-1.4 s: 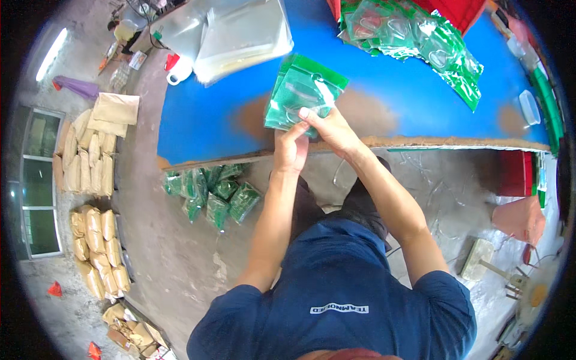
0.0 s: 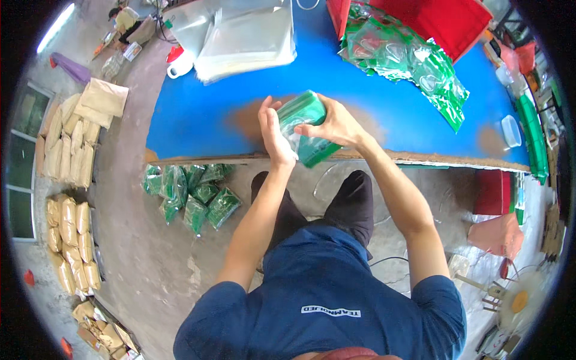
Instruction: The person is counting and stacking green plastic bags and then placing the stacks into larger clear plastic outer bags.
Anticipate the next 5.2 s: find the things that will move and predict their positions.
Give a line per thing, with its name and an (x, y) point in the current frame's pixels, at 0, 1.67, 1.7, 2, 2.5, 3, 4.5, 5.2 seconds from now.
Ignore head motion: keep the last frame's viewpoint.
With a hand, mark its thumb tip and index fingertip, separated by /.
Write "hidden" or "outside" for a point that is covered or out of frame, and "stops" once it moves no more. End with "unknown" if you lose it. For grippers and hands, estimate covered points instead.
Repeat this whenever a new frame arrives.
stack of green plastic bags: (308, 128) (366, 114) (367, 114) (320, 140) (308, 130) (295, 140) (308, 120) (284, 122)
large clear plastic outer bag: hidden (261, 90) (265, 93) (243, 104) (305, 126) (294, 134) (319, 135) (293, 144)
left hand: (265, 110)/(270, 97) (270, 53)/(259, 55) (272, 59)/(260, 60) (287, 83)/(276, 86) (351, 215)/(349, 203) (352, 100)/(350, 101) (285, 127)/(286, 120) (250, 128)/(248, 123)
right hand: (297, 133)/(304, 110) (382, 109)/(368, 106) (382, 108)/(367, 105) (319, 127)/(316, 124) (303, 114)/(296, 112) (285, 122)/(286, 109) (343, 111)/(311, 107) (285, 180)/(283, 186)

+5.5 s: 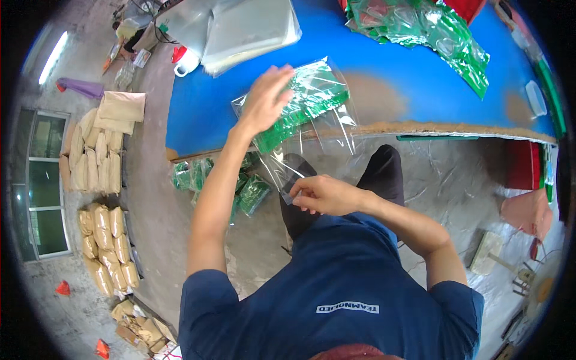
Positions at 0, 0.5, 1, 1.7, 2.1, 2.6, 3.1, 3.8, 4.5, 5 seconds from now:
stack of green plastic bags: (299, 103) (308, 104) (308, 104) (289, 73) (293, 70) (302, 95) (302, 92) (303, 101) (239, 88) (246, 87)
large clear plastic outer bag: (299, 121) (315, 130) (315, 130) (283, 55) (286, 46) (312, 105) (320, 117) (320, 117) (251, 109) (260, 104)
pile of loose green plastic bags: (421, 29) (421, 29) (421, 29) (421, 29) (421, 29) (421, 29) (421, 29) (410, 33) (408, 56) (392, 60)
left hand: (289, 91)/(293, 72) (259, 86)/(260, 74) (248, 156)/(246, 146) (179, 62)/(186, 57) (192, 62)/(200, 58) (225, 106)/(228, 102) (314, 101)/(316, 81) (324, 132)/(312, 93) (244, 109)/(238, 74) (280, 95)/(254, 72)
right hand: (296, 201)/(295, 199) (359, 148)/(353, 148) (404, 132)/(395, 117) outside (367, 15)/(365, 17) (393, 98)/(390, 93) (414, 91)/(413, 87) (382, 22)/(397, 8) (355, 36)/(369, 14) (414, 85)/(433, 58)

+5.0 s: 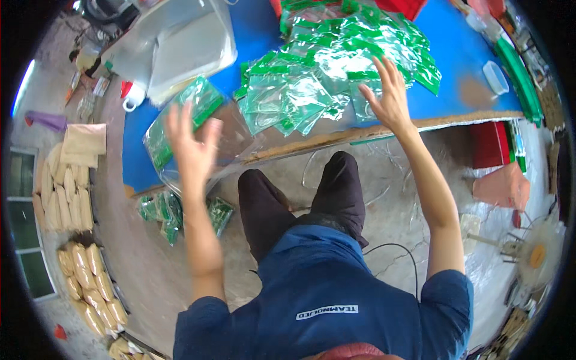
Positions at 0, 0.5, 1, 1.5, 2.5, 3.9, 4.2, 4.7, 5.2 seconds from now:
stack of green plastic bags: (183, 119) (174, 120) stops
large clear plastic outer bag: (198, 133) (178, 141) (176, 148) stops
fanned stack of green plastic bags: hidden hidden (243, 146) (235, 163) (259, 163) (261, 160) (248, 174) (248, 169) (240, 178)
left hand: (215, 122)/(189, 101) (175, 139)/(158, 122) (246, 167)/(257, 163) (240, 169)/(235, 162) (268, 169)/(266, 156) (270, 174)/(270, 160) (255, 189)/(257, 168) (259, 178)/(257, 163) (247, 195)/(250, 175)
right hand: (357, 89)/(376, 57) (360, 100)/(355, 80) (268, 174)/(253, 145) (265, 153)/(261, 121) (336, 134)/(319, 114) (284, 152)/(281, 142) (271, 141)/(267, 117) (265, 157)/(259, 151) (262, 139)/(264, 116)

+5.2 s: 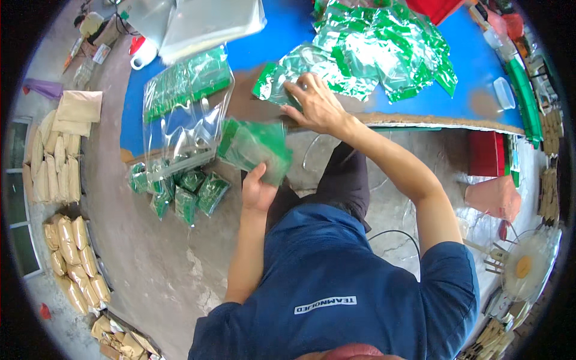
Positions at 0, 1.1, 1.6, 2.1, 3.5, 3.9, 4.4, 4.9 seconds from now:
fanned stack of green plastic bags: (256, 148) (262, 145) (272, 138) (278, 142) (283, 135) (267, 143) (277, 138) (282, 135)
left hand: (262, 167)/(265, 147) (268, 160)/(267, 141) (275, 151)/(274, 133) (280, 162)/(279, 141) (289, 156)/(289, 140) (264, 170)/(268, 151) (286, 159)/(284, 139) (286, 155)/(287, 139)
right hand: (284, 110)/(287, 88) (303, 156)/(290, 101) (332, 91)/(331, 94) (350, 94)/(364, 77) (319, 160)/(321, 113) (305, 137)/(316, 97) (323, 116)/(317, 103) (339, 101)/(340, 83)

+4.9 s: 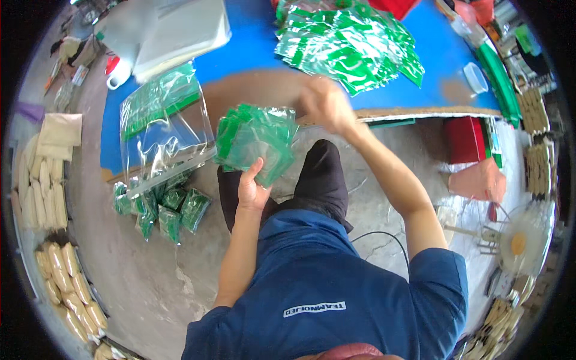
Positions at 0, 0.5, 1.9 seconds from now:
fanned stack of green plastic bags: (255, 142) (254, 138) (243, 143)
left hand: (259, 161)/(260, 145) (246, 165)/(254, 143) (246, 171)/(244, 153)
right hand: (308, 104)/(308, 87) (296, 119)/(296, 117) (309, 68)/(325, 52)

